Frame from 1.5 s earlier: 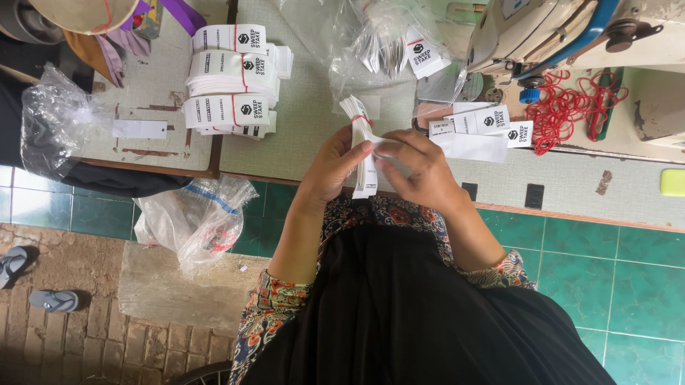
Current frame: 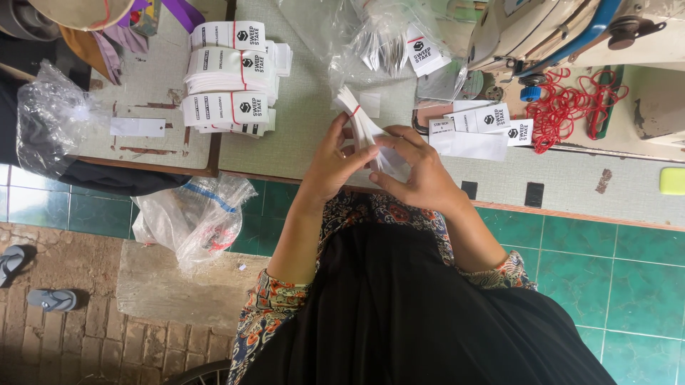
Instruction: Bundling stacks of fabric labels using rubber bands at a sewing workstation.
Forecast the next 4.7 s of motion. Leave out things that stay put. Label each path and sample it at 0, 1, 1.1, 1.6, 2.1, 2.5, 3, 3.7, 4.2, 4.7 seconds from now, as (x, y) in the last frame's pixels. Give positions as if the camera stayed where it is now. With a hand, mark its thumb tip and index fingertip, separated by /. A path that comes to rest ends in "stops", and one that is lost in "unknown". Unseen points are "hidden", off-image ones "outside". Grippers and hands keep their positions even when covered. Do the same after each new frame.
left hand: (375, 148)/(348, 110) (370, 158)/(357, 117) (370, 159)/(357, 117) (368, 161)/(359, 117) (372, 162)/(361, 116) (371, 160)/(357, 114) (373, 162)/(356, 114) (370, 160)/(356, 113) (367, 156)/(362, 122) (368, 157)/(363, 122)
right hand: (376, 175)/(376, 143) (391, 147)/(385, 145) (394, 146)/(382, 151) (384, 150)/(383, 147) (384, 159)/(381, 153) (373, 175)/(376, 156) (376, 171)/(378, 152) (374, 188)/(374, 156) (376, 179)/(374, 153) (386, 158)/(389, 158)

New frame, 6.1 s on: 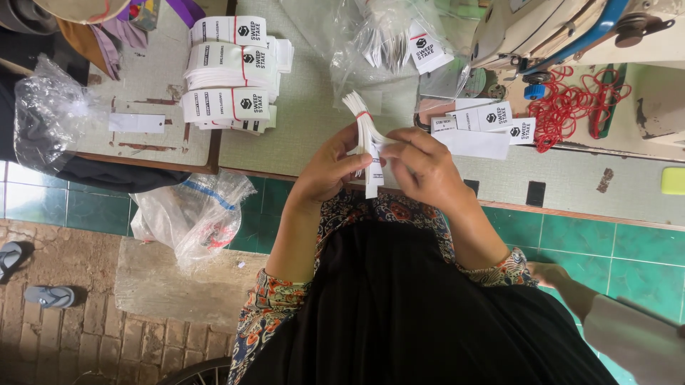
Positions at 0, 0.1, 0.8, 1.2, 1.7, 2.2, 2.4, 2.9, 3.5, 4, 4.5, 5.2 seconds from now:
right hand: (394, 151)/(385, 155) (384, 162)/(382, 157) (393, 152)/(385, 151) (372, 180)/(377, 152) (387, 165)/(383, 158) (396, 148)/(387, 156) (377, 165)/(377, 150) (395, 150)/(382, 152) (391, 151)/(388, 151) (376, 163)/(377, 150) (380, 162)/(378, 153) (395, 149)/(384, 151)

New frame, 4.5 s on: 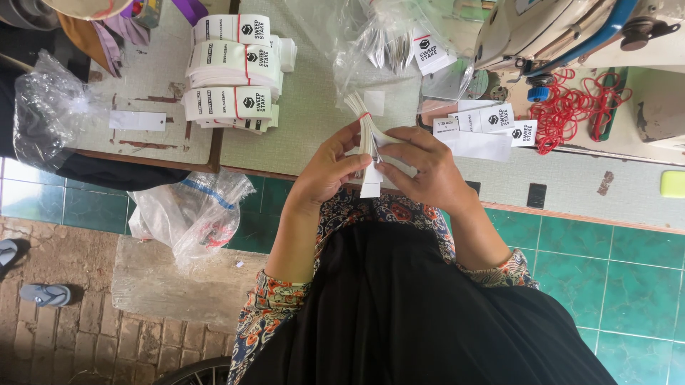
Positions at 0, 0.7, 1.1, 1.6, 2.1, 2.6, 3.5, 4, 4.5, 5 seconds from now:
bundle of white fabric labels with red rubber band: (368, 141) (370, 144) (371, 143) (370, 143) (370, 144) (372, 144) (360, 123) (361, 119) (362, 117) (358, 102)
left hand: (370, 156)/(366, 121) (370, 159)/(369, 122) (373, 160)/(371, 122) (377, 160)/(372, 124) (378, 158)/(373, 120) (378, 159)/(373, 121) (362, 134)/(352, 108) (357, 133)/(352, 103) (364, 136)/(349, 97) (358, 119)/(345, 83)
right hand: (383, 161)/(381, 152) (398, 148)/(387, 150) (383, 163)/(383, 154) (381, 163)/(382, 156) (382, 167)/(383, 157) (391, 164)/(388, 159) (380, 132)/(368, 126) (377, 129)/(371, 128) (382, 119)/(375, 119) (361, 135)/(366, 114)

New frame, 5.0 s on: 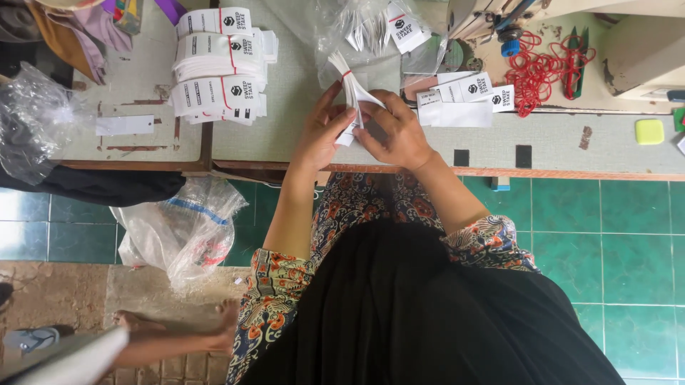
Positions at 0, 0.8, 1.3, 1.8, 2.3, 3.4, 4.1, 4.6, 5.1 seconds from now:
bundle of white fabric labels with red rubber band: (353, 96) (358, 101) (357, 115) (358, 118) stops
left hand: (353, 113)/(340, 81) (362, 118)/(350, 83) (359, 132)/(349, 96) (359, 137)/(352, 100) (363, 139)/(347, 100) (361, 139)/(352, 105) (362, 138)/(356, 106) stops
right hand: (356, 127)/(361, 107) (369, 119)/(364, 115) (361, 150)/(365, 131) (368, 154)/(367, 133) (363, 145)/(366, 139) (366, 147)/(367, 138) (385, 132)/(385, 134) (372, 137)/(374, 136) (368, 143)/(369, 143)

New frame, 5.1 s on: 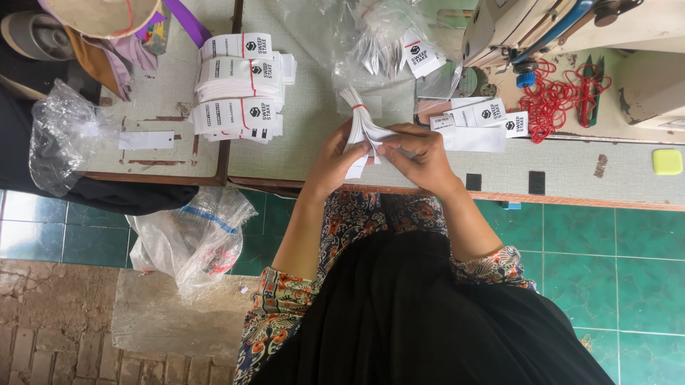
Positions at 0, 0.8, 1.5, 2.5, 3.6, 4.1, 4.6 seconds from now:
left hand: (371, 143)/(363, 116) (372, 142)/(368, 119) (363, 130)/(357, 107) (360, 135)/(368, 138) (365, 141)/(378, 143) (365, 140)/(372, 139) (364, 147)/(372, 146)
right hand: (377, 148)/(378, 148) (373, 150)/(376, 142) (378, 139)/(383, 137) (365, 155)/(380, 129) (369, 157)/(376, 139) (369, 160)/(383, 139) (389, 143)/(388, 141)

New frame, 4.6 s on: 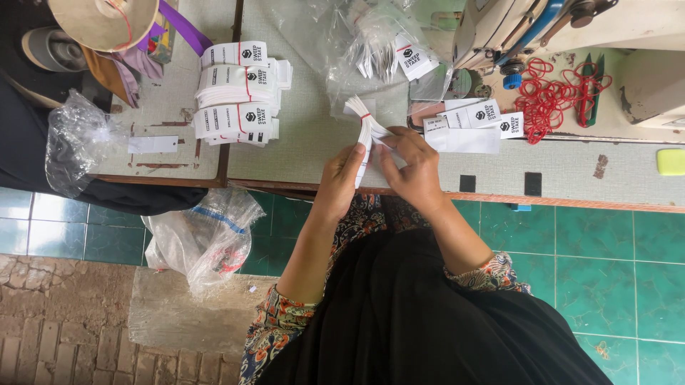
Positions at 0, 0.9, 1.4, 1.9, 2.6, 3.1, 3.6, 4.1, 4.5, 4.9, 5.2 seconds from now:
left hand: (359, 150)/(369, 148) (360, 150)/(371, 159) (363, 148)/(374, 153) (364, 148)/(372, 166) (362, 143)/(371, 164) (355, 146)/(373, 152) (366, 153)/(377, 163) (368, 156)/(372, 137) (368, 154)/(369, 133) (363, 155)/(367, 143) (363, 151)/(366, 149)
right hand: (382, 146)/(381, 143) (386, 151)/(376, 147) (369, 170)/(375, 148) (362, 182)/(372, 146) (367, 178)/(372, 155) (379, 159)/(376, 150) (379, 158)/(382, 145) (372, 170)/(379, 144) (373, 167)/(378, 140) (388, 151)/(380, 150) (386, 153)/(381, 149)

